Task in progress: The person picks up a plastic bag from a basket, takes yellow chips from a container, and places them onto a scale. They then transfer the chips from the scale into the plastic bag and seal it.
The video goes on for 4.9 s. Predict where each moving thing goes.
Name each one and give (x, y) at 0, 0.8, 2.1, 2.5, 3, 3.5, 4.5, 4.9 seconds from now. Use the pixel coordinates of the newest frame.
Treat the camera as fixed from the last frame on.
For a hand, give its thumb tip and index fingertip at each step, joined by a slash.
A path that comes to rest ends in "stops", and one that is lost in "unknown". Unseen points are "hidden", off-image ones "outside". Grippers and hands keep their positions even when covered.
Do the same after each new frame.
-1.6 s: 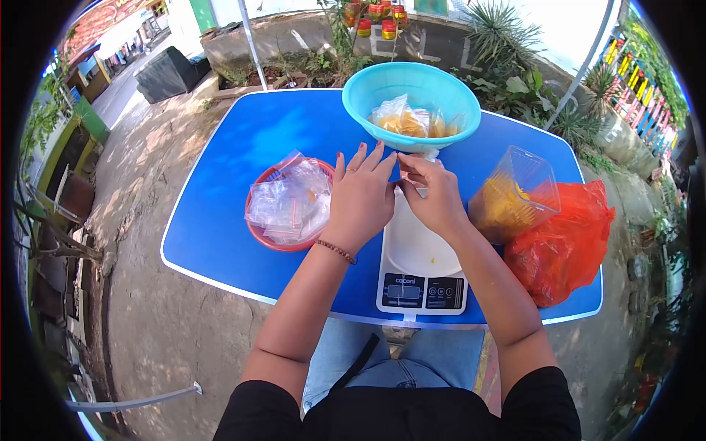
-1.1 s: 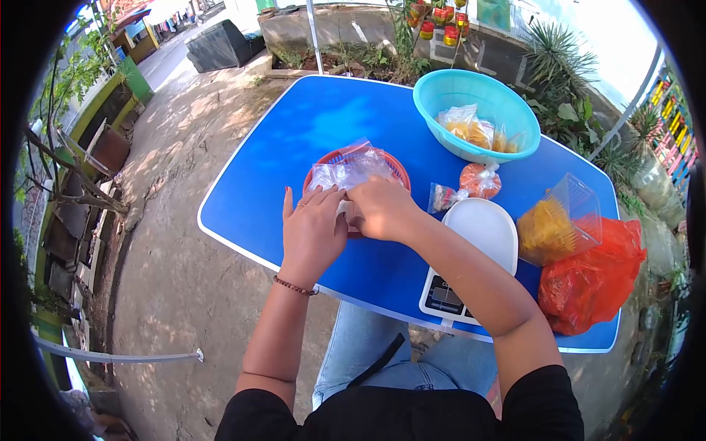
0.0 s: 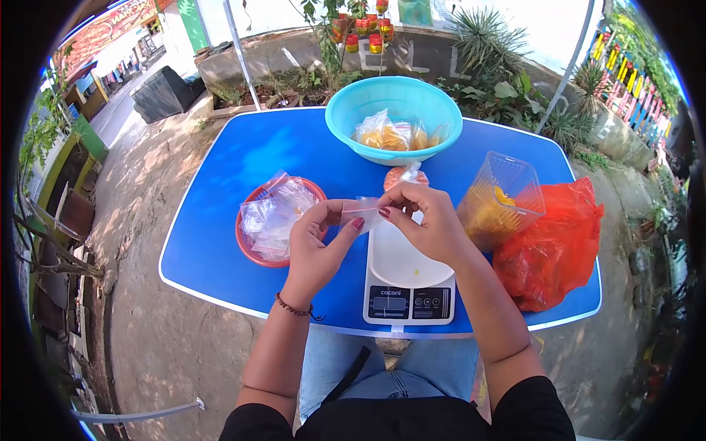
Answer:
small clear zip bag: (360, 214) (499, 184) (458, 182) (403, 189) (379, 214) stops
handful of yellow chips: hidden (504, 202) (506, 165) (418, 216) (424, 237) (417, 250) stops
left hand: (354, 222)/(355, 207) (507, 166)/(504, 170) (459, 151)/(465, 158) (390, 169)/(395, 172) (373, 192)/(381, 197) (365, 192)/(374, 195) stops
right hand: (388, 213)/(383, 205) (507, 180)/(510, 169) (520, 170)/(507, 162) (432, 215)/(414, 203) (413, 240)/(414, 230) (422, 230)/(418, 222) (416, 248)/(412, 231) (417, 242)/(418, 229)

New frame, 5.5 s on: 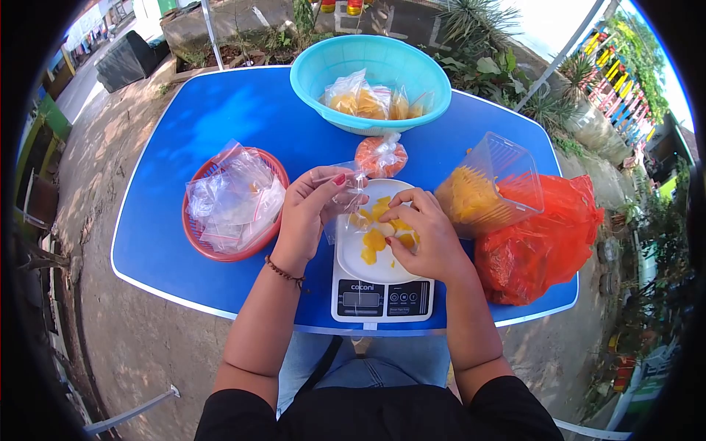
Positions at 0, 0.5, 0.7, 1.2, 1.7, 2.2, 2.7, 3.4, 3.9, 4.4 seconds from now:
small clear zip bag: (346, 200) (348, 196) (348, 191) (461, 186) (510, 188) (357, 183) (342, 189) stops
small pale chip: (387, 229) (383, 220) (382, 216) (450, 189) (477, 188) (500, 188) stops
left hand: (335, 178)/(349, 173) (345, 185)/(355, 175) (357, 192)/(366, 179) (468, 193)/(483, 174) (502, 196)/(519, 180) (364, 174)/(366, 165) (343, 175)/(349, 171) stops
right hand: (392, 241)/(389, 225) (394, 237)/(392, 224) (394, 221)/(394, 214) (487, 205)/(494, 205) (516, 204)/(524, 196) (408, 211)/(404, 205) (400, 225)/(399, 216) (408, 232)/(393, 221) (421, 226)/(403, 213) (430, 231)/(418, 220)

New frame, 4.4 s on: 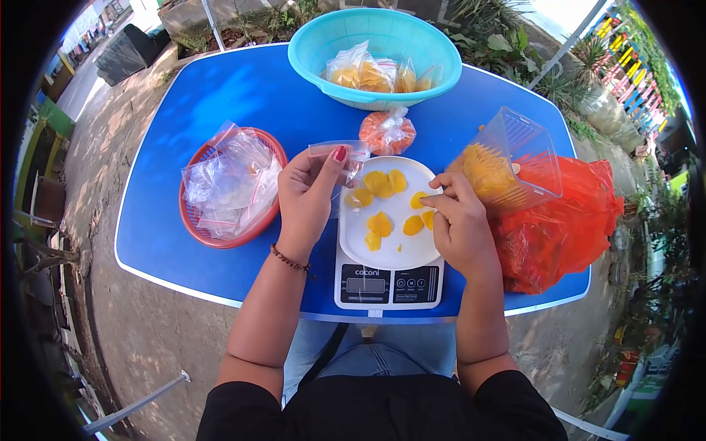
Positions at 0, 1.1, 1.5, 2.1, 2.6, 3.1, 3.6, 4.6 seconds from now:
small clear zip bag: (342, 172) (340, 174) (344, 182) (358, 183) (360, 195) (382, 218) (350, 189) (389, 212)
handful of yellow chips: (386, 204) (388, 200) (389, 199) (388, 195) (391, 193) (399, 198) (396, 197) (402, 183)
left hand: (340, 152)/(348, 151) (330, 153)/(340, 152) (333, 154)/(349, 149) (353, 167)/(359, 155) (363, 183)/(365, 168) (395, 233)/(392, 202) (347, 165)/(362, 158) (396, 220)/(394, 197)
right hand: (440, 213)/(427, 201) (406, 236)/(390, 220) (403, 224)/(394, 204) (390, 225)/(383, 207) (394, 218)/(386, 210) (420, 207)/(424, 201) (412, 209)/(406, 187) (418, 210)/(418, 201)

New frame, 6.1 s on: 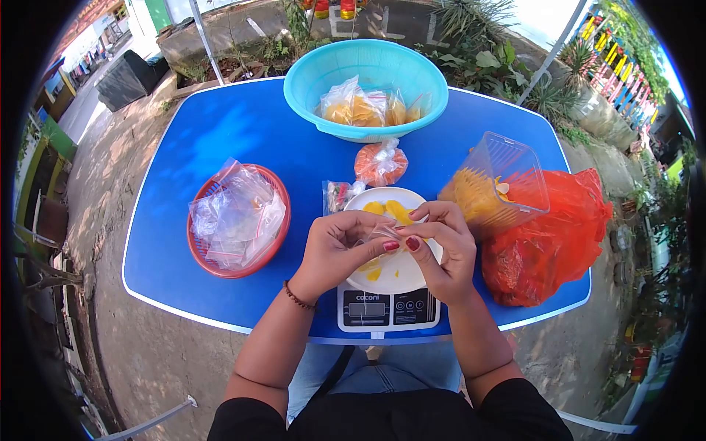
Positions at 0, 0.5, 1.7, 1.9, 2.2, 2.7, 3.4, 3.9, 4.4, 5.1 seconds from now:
small clear zip bag: (383, 243) (390, 237) (330, 206) (334, 210) (345, 216) (369, 249) (349, 217) (367, 231) (375, 247) (344, 215)
handful of yellow chips: (390, 215) (390, 215) (392, 216) (393, 227) (395, 221) (402, 227) (395, 221) (400, 224) (398, 226) (393, 222)
left hand: (390, 250)/(390, 223) (392, 261)/(399, 223) (326, 191)/(331, 176) (321, 189)/(336, 177) (338, 197)/(351, 188) (392, 257)/(384, 240) (329, 189)/(353, 187) (371, 224)/(378, 210) (393, 254)/(394, 230) (335, 193)/(352, 183)
right hand: (405, 239)/(408, 233) (419, 231)/(425, 212) (391, 245)/(382, 223) (395, 243)/(395, 229) (399, 236)/(395, 228) (416, 238)/(426, 233) (405, 244)/(398, 225) (416, 227)/(421, 213) (411, 240)/(417, 234) (410, 238)/(403, 222)

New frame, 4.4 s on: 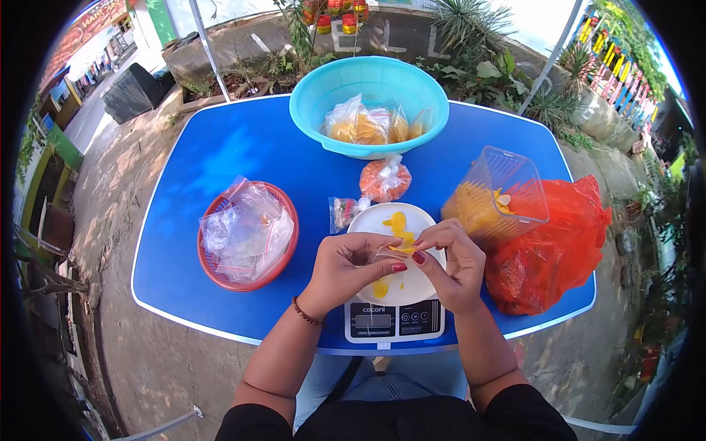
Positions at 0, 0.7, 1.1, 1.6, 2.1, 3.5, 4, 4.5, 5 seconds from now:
small clear zip bag: (381, 260) (350, 231) (366, 244) (383, 264) (390, 268) (338, 219) (350, 228) (376, 254) (387, 262)
handful of yellow chips: (402, 240) (397, 236) (400, 235) (402, 246) (395, 256) (347, 239) (352, 247) (377, 263) (395, 259)
left hand: (398, 267)/(398, 244) (341, 209)/(357, 200) (375, 237)/(380, 222) (401, 281)/(398, 256) (395, 258)/(406, 250) (317, 206)/(342, 191) (339, 209)/(358, 201) (392, 256)/(389, 243) (396, 262)/(403, 253)
right hand: (414, 254)/(420, 248) (414, 251)/(407, 236) (417, 240)/(412, 231) (415, 255)/(423, 251) (411, 255)/(411, 247) (399, 250)/(397, 229) (401, 252)/(394, 240) (432, 236)/(432, 229) (415, 246)/(417, 242)

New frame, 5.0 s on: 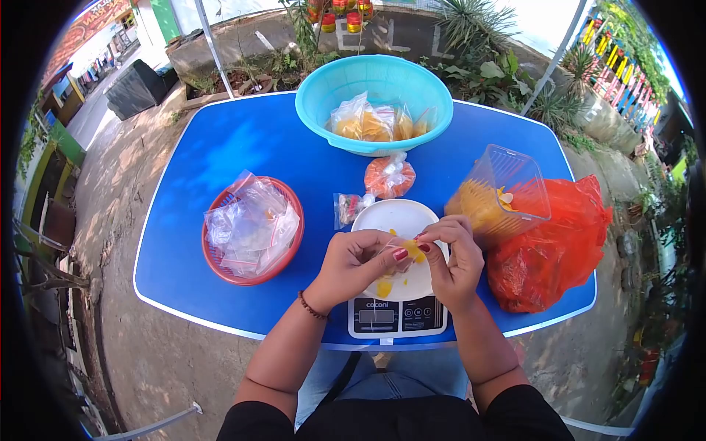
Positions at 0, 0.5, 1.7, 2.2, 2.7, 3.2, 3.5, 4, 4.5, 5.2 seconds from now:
small clear zip bag: (392, 257) (377, 244) (365, 233) (383, 249) (364, 230) (383, 246) (383, 252) (357, 227) (352, 225) (359, 227)
handful of yellow chips: (399, 254) (376, 254) (364, 246) (364, 244) (364, 241) (383, 257) (373, 250) (357, 239) stops
left hand: (401, 257)/(407, 248) (376, 227)/(392, 224) (377, 230)/(373, 221) (399, 257)/(390, 238) (361, 213)/(372, 209) (391, 242)/(391, 225) (400, 260)/(401, 236) (349, 204)/(364, 203) (340, 203)/(356, 200) (346, 205)/(369, 202)
right hand: (420, 241)/(422, 237) (425, 237)/(421, 229) (399, 267)/(395, 258) (434, 239)/(440, 238) (432, 253)/(418, 239) (435, 234)/(439, 229) (428, 244)/(431, 241) (402, 271)/(394, 257) (405, 251)/(395, 238) (405, 246)/(407, 242)

